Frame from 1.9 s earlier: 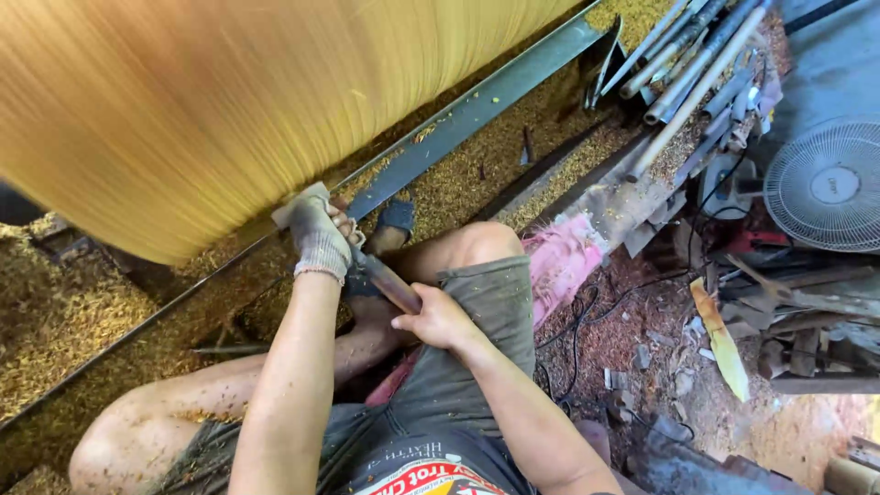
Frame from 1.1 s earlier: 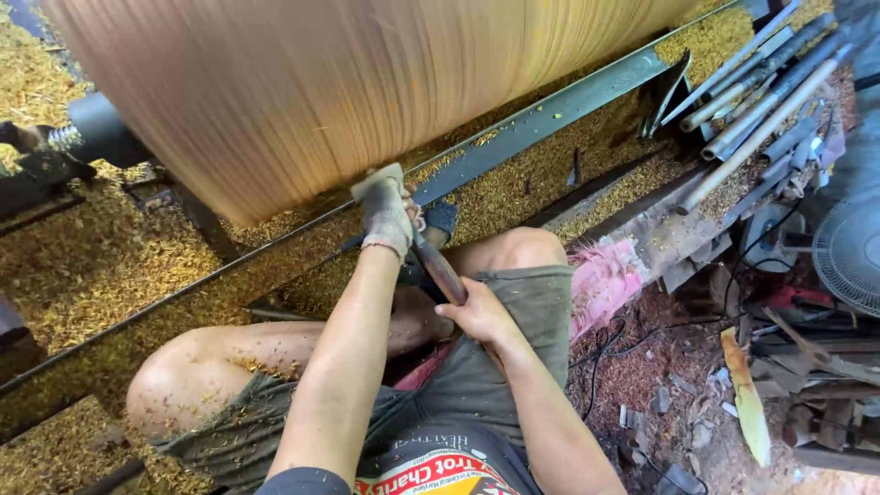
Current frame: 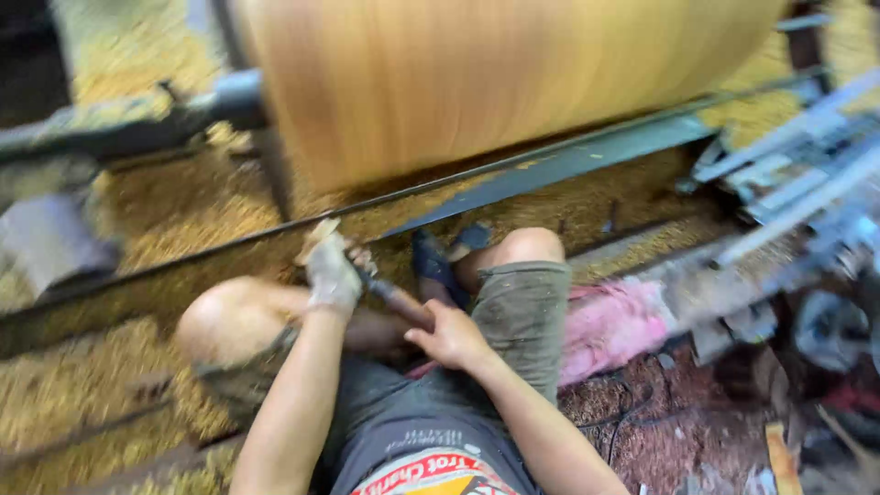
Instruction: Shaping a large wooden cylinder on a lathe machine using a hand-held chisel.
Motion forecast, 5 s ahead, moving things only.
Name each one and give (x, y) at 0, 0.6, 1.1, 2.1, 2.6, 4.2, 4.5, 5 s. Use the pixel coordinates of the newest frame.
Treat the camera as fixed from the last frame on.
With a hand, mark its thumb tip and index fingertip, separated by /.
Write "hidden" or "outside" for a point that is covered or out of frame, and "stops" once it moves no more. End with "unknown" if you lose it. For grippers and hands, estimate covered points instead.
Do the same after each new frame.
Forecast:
wooden-handled chisel with crosspiece: (386, 293) (716, 269) (691, 251) (715, 268) stops
short metal locking lever: hidden hidden hidden (292, 311) (289, 308) (267, 284) (258, 298) (288, 298)
long steel tool rest bar: (447, 202) (447, 202) (447, 202) (447, 202) (447, 202) hidden (381, 208) (369, 219)
left hand: (339, 228)/(346, 238) (615, 220)/(610, 183) (296, 368)/(292, 362) (328, 334)/(324, 340) (94, 369)/(104, 373) unknown
right hand: (409, 333)/(426, 315) (667, 292)/(672, 286) (688, 247)/(691, 247) (326, 340)/(340, 336) (314, 343)/(326, 332) (303, 308)/(302, 294) (299, 317)/(306, 315) (325, 314)/(312, 296)

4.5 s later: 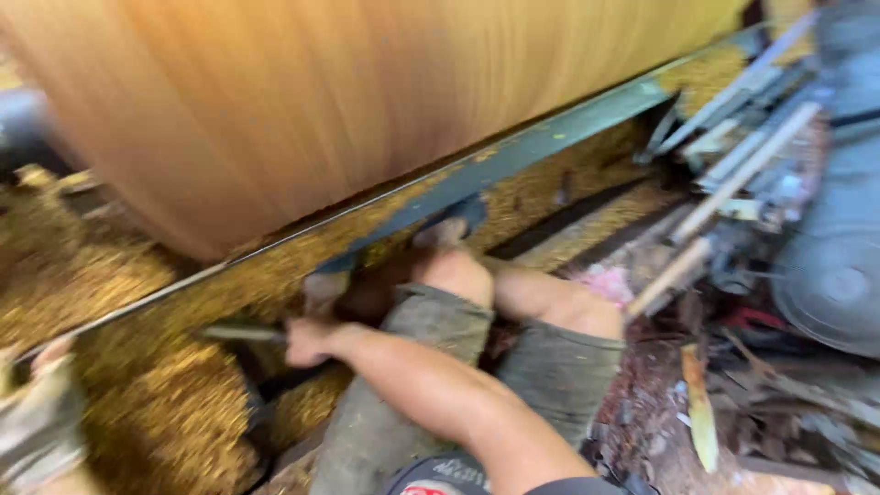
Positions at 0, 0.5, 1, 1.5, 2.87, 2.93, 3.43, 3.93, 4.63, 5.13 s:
wooden-handled chisel with crosspiece: (687, 261) (687, 261) (687, 261) (687, 261) (687, 261) (687, 261) (687, 261) (698, 269) (636, 255) (580, 253)
short metal locking lever: (250, 333) (291, 329) (290, 313) (282, 350) stops
long steel tool rest bar: (378, 220) (351, 247) (407, 240) stops
left hand: (81, 321)/(53, 337) (97, 340)/(74, 358) (317, 299)/(323, 307) (368, 366)/(333, 326) (834, 101)/(826, 67) (866, 84)/(871, 44) unknown
right hand: (297, 347)/(302, 342) (326, 342)/(307, 320) (311, 339)/(310, 326) (466, 335)/(455, 301) (790, 192)/(797, 183) (796, 194)/(805, 186) (638, 295)/(654, 300) (656, 284)/(652, 290) (646, 320)/(651, 306) (599, 312)/(601, 308)

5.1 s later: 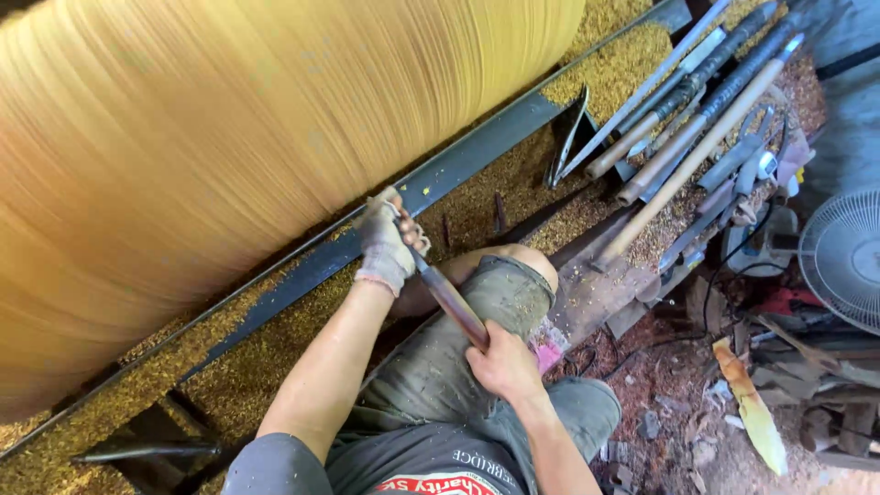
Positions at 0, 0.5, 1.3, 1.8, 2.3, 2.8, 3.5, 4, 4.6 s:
left hand: (390, 196)/(400, 212) (391, 196)/(395, 210) (407, 190)/(411, 204) (412, 189)/(420, 204) (414, 199)/(417, 210) (405, 200)/(410, 208) stops
right hand: (474, 349)/(485, 339) (471, 344)/(481, 336) (482, 344)/(487, 332) (485, 342)/(488, 328) (485, 344)/(493, 333) (489, 335)/(492, 322) stops

